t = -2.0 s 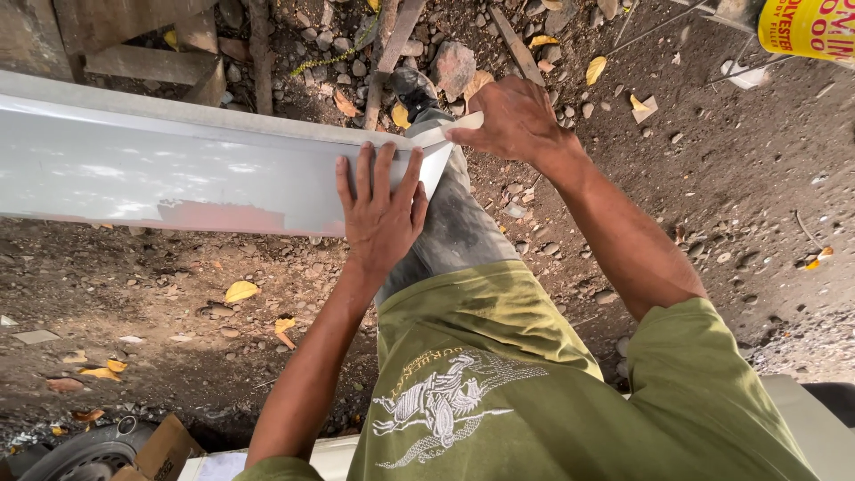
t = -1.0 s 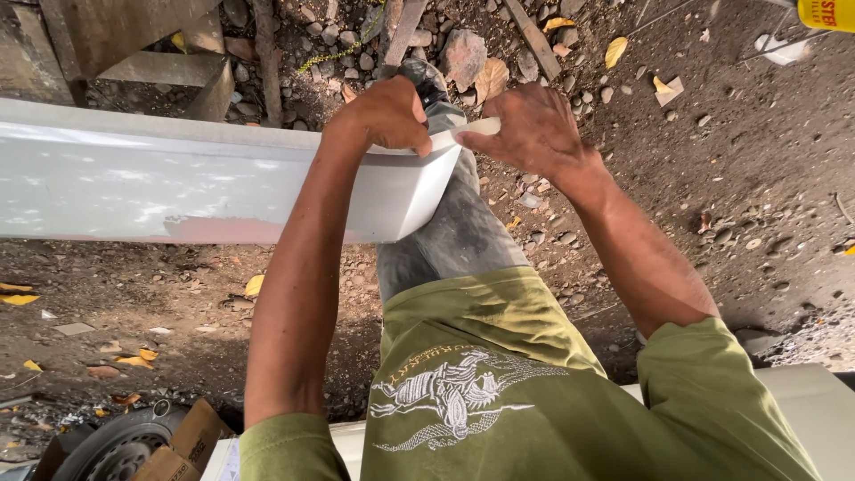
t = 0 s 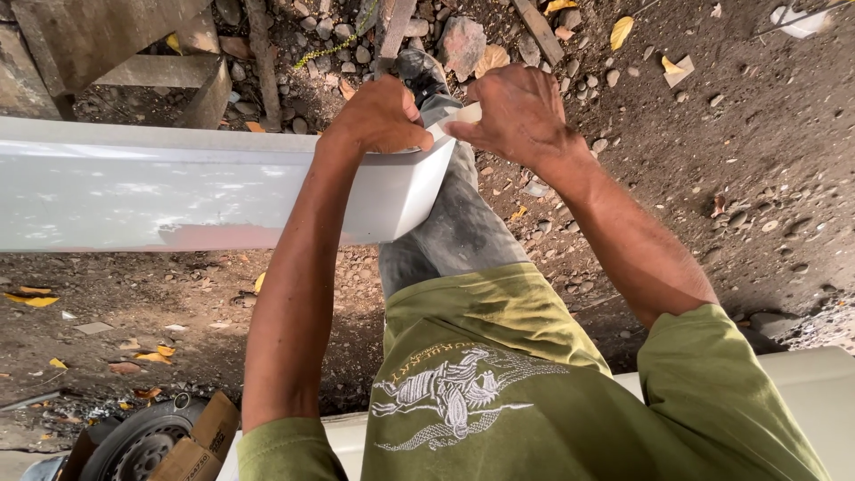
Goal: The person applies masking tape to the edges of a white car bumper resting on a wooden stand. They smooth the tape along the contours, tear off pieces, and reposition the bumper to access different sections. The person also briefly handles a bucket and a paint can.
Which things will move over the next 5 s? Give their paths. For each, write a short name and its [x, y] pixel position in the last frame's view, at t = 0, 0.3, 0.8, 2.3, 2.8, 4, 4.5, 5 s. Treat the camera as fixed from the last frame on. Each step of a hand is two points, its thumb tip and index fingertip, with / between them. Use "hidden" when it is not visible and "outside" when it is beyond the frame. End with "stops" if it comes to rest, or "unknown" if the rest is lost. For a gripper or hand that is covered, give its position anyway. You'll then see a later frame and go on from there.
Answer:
white car bumper: [200, 190] [204, 195] [212, 201] [197, 202] [139, 194] [228, 152] [222, 117] [184, 114]
masking tape roll: [473, 114] [475, 115] [487, 99] hidden [440, 85] hidden outside outside
left hand: [417, 146]/[414, 133] [417, 144]/[408, 114] [425, 142]/[424, 128] [449, 121]/[432, 117] [417, 116]/[419, 111] [470, 82]/[405, 50] [455, 123]/[401, 80] [450, 116]/[388, 60]
right hand: [454, 130]/[472, 99] [456, 131]/[469, 106] [458, 125]/[480, 97] [458, 120]/[457, 108] [446, 125]/[443, 116] [527, 89]/[532, 63] outside outside

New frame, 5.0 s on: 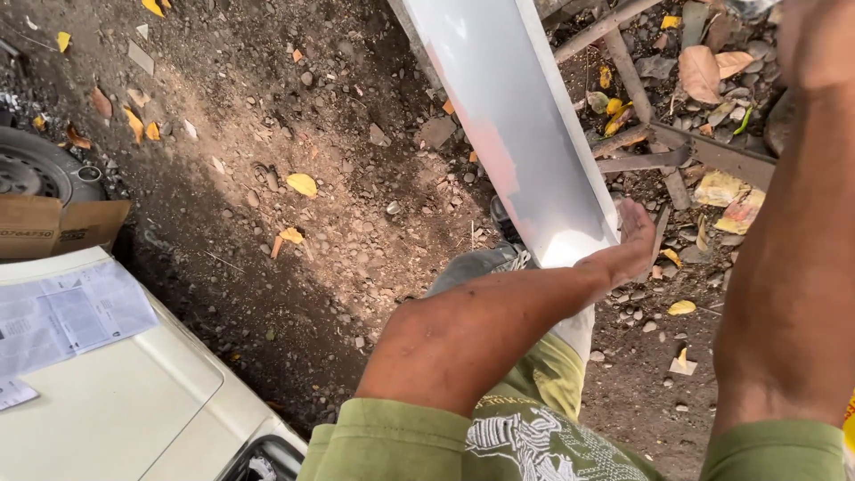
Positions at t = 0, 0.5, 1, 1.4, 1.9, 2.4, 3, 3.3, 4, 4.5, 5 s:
white car bumper: [488, 73] [474, 69] [468, 49] [487, 63] [472, 49] [495, 27] [447, 19] [435, 19] [443, 63] [443, 52] [430, 34]
masking tape roll: [770, 52] [757, 13] outside stops
left hand: [607, 269]/[624, 210] [605, 267]/[616, 210] [666, 261]/[656, 209] [733, 256]/[721, 203] [544, 281]/[555, 265] [594, 264]/[671, 223] [595, 208]/[602, 203] [591, 222]/[587, 226] [574, 223]/[563, 209] [561, 200]/[558, 207] [559, 198]/[558, 202]
right hand: [787, 28]/[803, 8] [573, 120]/[541, 119] [443, 175]/[320, 224] [553, 378]/[421, 285] [802, 228]/[655, 120] [829, 265]/[770, 111] [618, 236]/[622, 228] [603, 236]/[602, 228] [593, 231]/[579, 223] [606, 212]/[605, 202] [576, 225]/[569, 219]

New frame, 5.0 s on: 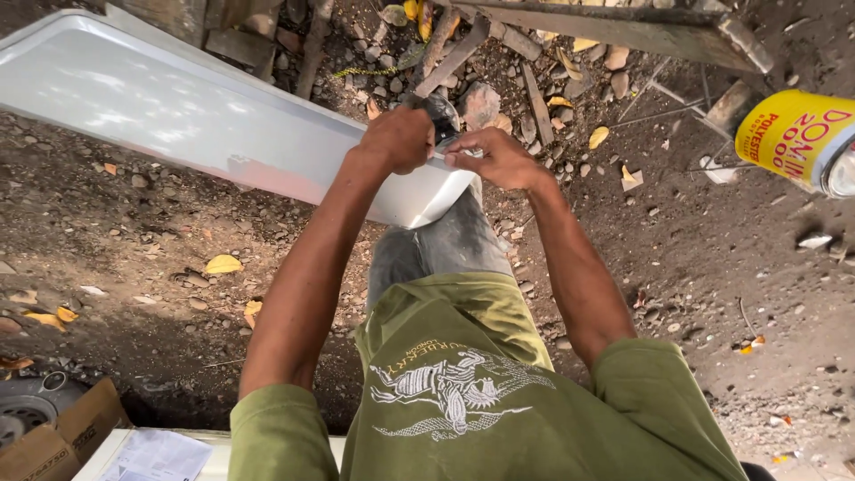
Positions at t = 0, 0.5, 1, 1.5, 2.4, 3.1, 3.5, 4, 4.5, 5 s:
white car bumper: [180, 114] [183, 125] [261, 155] [256, 166] [270, 133] [287, 124] [275, 120] [273, 109] [277, 102] [297, 84]
left hand: [421, 149]/[425, 151] [387, 142]/[377, 150] [317, 117]/[300, 130] [228, 106]/[230, 125] [218, 74]/[220, 75] [221, 58]/[186, 20] [216, 56]/[174, 18] [203, 40]/[150, 3] [214, 42]/[172, 8] [279, 226]/[254, 214]
right hand: [446, 164]/[443, 159] [451, 172]/[445, 166] [469, 187]/[464, 185] [468, 210]/[464, 197] [339, 122]/[354, 128] [321, 112]/[327, 108] [434, 170]/[436, 168] [496, 169]/[490, 169] [509, 162]/[494, 161] [536, 153]/[520, 151]

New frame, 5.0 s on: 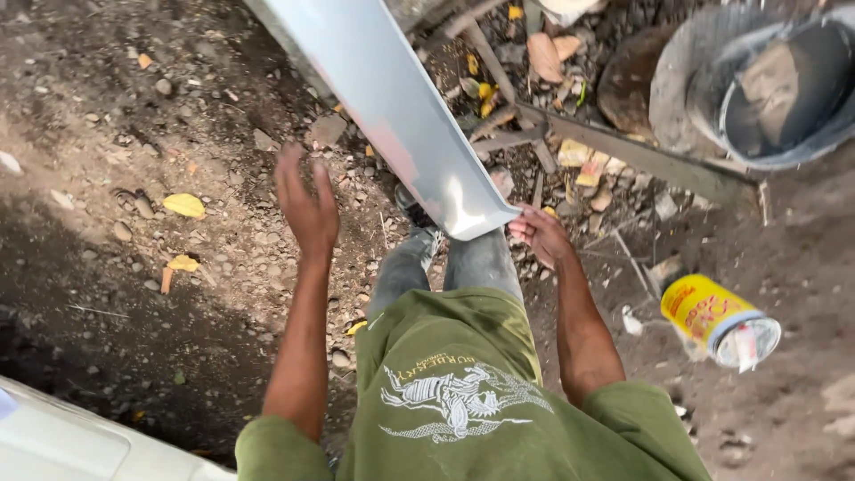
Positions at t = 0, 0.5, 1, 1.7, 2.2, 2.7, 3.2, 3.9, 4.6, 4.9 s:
white car bumper: [367, 73] outside stops
yellow polyester filler can: [717, 321] [717, 321] [717, 321] [717, 321] [717, 321] [717, 321] [717, 321] [717, 321] [717, 321] [590, 235]
white hardener tube with red label: [745, 347] [745, 347] [745, 347] [745, 347] [745, 347] [745, 347] [745, 347] [745, 347] [745, 347] [599, 250]
left hand: [317, 165]/[297, 146] [549, 358]/[547, 331] outside/[579, 469] [636, 315]/[652, 280] [695, 377]/[729, 352] [728, 387]/[717, 309] [715, 338]/[674, 298] [596, 340]/[587, 335] [555, 252]/[540, 246] [605, 259]/[570, 222]
right hand: [528, 210]/[515, 206] [531, 175]/[525, 180] [534, 106]/[529, 103] [601, 53]/[596, 47] [755, 99]/[743, 86] outside [846, 241]/[828, 208] [569, 313]/[571, 319] [623, 297]/[624, 288] [627, 269]/[642, 258]

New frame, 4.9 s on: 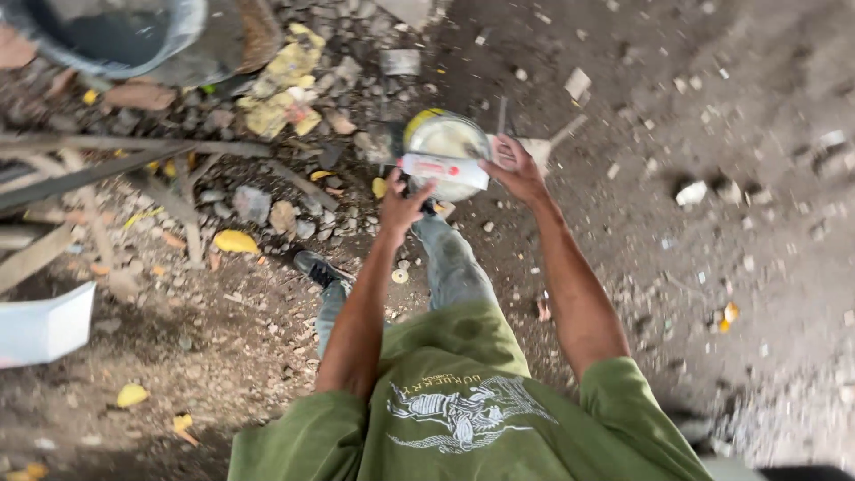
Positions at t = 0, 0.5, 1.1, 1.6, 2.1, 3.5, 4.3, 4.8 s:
yellow polyester filler can: [445, 152] [353, 215] [340, 190] [435, 175] [443, 187] [503, 170] [252, 115] outside
white hardener tube with red label: [444, 170] [388, 217] [408, 196] [495, 190] [517, 187] [623, 155] [454, 120] outside
dark bucket with wire handle: [114, 29] [114, 29] [114, 29] [114, 29] [167, 16] [318, 312] [343, 278] [343, 278]
left hand: [433, 184]/[395, 169] [431, 202]/[404, 182] outside outside [74, 12]/[119, 17] [322, 278]/[312, 289] [370, 121]/[338, 110] outside
right hand: [480, 166]/[501, 135] [456, 173]/[474, 139] [459, 178]/[486, 120] [529, 179]/[545, 153] [534, 169]/[544, 142] [622, 138]/[611, 126] [410, 97]/[419, 10] outside

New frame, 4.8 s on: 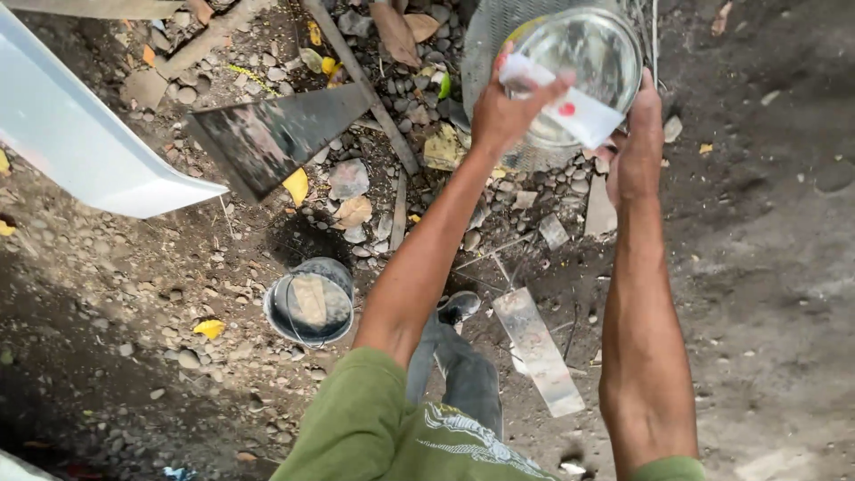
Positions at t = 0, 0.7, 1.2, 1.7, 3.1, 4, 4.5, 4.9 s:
yellow polyester filler can: [572, 76] [553, 13] stops
white hardener tube with red label: [561, 100] [581, 90] [581, 90] [581, 90] [592, 87] hidden hidden hidden
dark bucket with wire handle: [310, 303] [310, 303] [310, 303] [310, 303] [310, 303] [310, 303] [248, 313] [257, 306]
small metal stool with wire legs: [537, 351] [537, 351] [537, 351] [537, 351] [537, 351] [542, 315] [528, 342] [397, 268]
left hand: [573, 86]/[506, 37] outside unknown
right hand: [647, 102]/[650, 73] [578, 238]/[585, 228] [554, 246]/[560, 237] [528, 77]/[557, 25] [599, 92]/[625, 74] [511, 337]/[559, 297] [493, 368]/[528, 315] [379, 316]/[382, 248]

